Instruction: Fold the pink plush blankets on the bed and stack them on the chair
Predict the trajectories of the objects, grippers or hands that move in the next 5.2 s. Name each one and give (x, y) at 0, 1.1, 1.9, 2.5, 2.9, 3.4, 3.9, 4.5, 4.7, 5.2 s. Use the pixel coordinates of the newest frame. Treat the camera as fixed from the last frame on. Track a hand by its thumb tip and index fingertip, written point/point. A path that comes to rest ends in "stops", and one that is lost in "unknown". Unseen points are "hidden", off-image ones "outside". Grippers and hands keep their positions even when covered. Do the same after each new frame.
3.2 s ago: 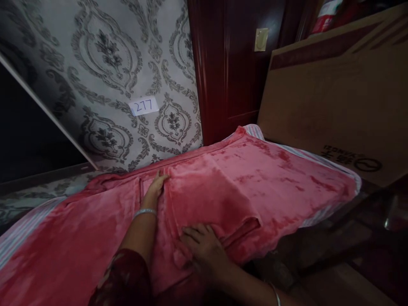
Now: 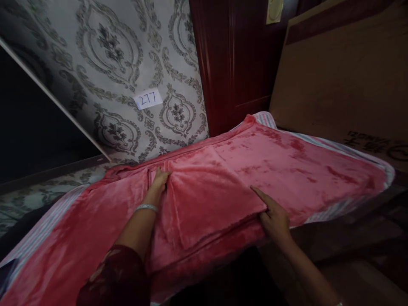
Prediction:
folded pink plush blanket: (175, 212) (172, 210) (179, 211) (180, 209) (179, 210) (176, 210) (175, 209) (166, 215) stops
left hand: (173, 171)/(160, 165) (173, 213)/(168, 193) (191, 174)/(181, 167) (184, 169)/(180, 162) (184, 170)/(177, 163) (191, 184)/(188, 170) (200, 218)/(200, 198) (192, 248)/(192, 225) (183, 249)/(191, 228) (180, 241)/(186, 229)
right hand: (263, 212)/(251, 189) (265, 207)/(253, 188) (207, 175)/(206, 166) (199, 157)/(199, 150) (202, 160)/(204, 154) (208, 176)/(207, 165) (216, 193)/(213, 179) (215, 193)/(214, 179) (216, 193)/(213, 179) (217, 216)/(211, 201)

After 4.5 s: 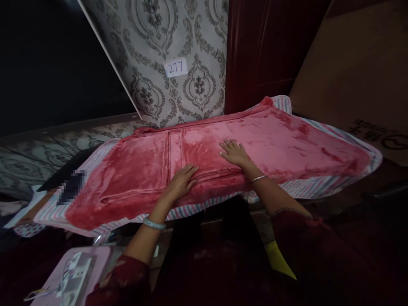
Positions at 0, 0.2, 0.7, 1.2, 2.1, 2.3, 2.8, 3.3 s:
left hand: (196, 179)/(198, 168) (190, 179)/(197, 169) (189, 175)/(193, 169) (188, 176)/(193, 172) (188, 184)/(193, 174) (182, 172)/(187, 164) (196, 138)/(193, 133) (196, 140)/(190, 134)
right hand: (219, 153)/(220, 144) (219, 153)/(219, 144) (217, 164)/(215, 155) (230, 170)/(218, 162) (192, 165)/(189, 152) (187, 173)/(185, 160) (188, 174)/(185, 160) (189, 175)/(183, 163)

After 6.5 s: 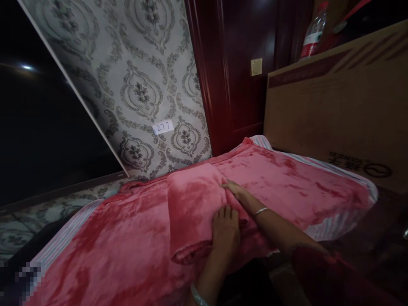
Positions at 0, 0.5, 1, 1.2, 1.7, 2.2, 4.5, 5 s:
folded pink plush blanket: (201, 208) (204, 206) (206, 203) (207, 204) (208, 205) (174, 232) (176, 220) (176, 224)
left hand: (234, 220)/(235, 213) (236, 216)/(238, 208) (230, 243)/(231, 224) (172, 241)/(166, 232) (186, 231)/(181, 224) (117, 264)/(126, 256) (118, 258)/(117, 254) (123, 264)/(118, 279)
right hand: (217, 183)/(213, 180) (221, 180)/(218, 172) (228, 183)/(225, 177) (235, 189)/(235, 183) (233, 197)/(232, 179) (201, 275)/(201, 240) (230, 207)/(229, 200) (227, 215)/(230, 216)

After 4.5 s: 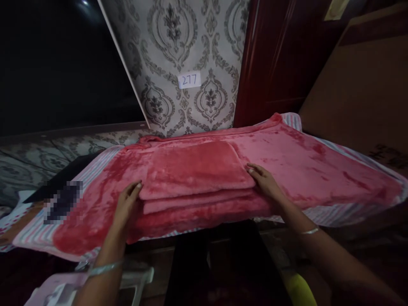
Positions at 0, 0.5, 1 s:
left hand: (144, 188)/(142, 185) (150, 192)/(144, 201) (149, 197)/(145, 205)
right hand: (247, 172)/(245, 167) (244, 177)/(244, 179) (249, 178)/(252, 183)

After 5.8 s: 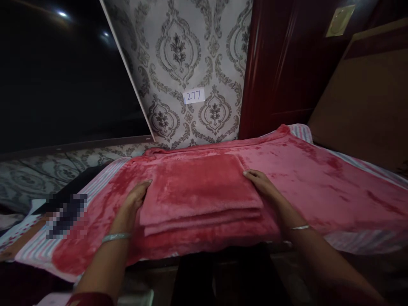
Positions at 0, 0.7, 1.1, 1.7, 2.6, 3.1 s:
left hand: (157, 180)/(157, 183) (146, 208)/(145, 209) (146, 217)/(145, 217) (150, 228)/(147, 224) (149, 225)/(145, 223) (148, 213)/(145, 211)
right hand: (242, 174)/(242, 178) (256, 195)/(255, 201) (257, 199)/(253, 202) (255, 212)/(256, 209) (259, 211)/(263, 212) (259, 197)/(256, 199)

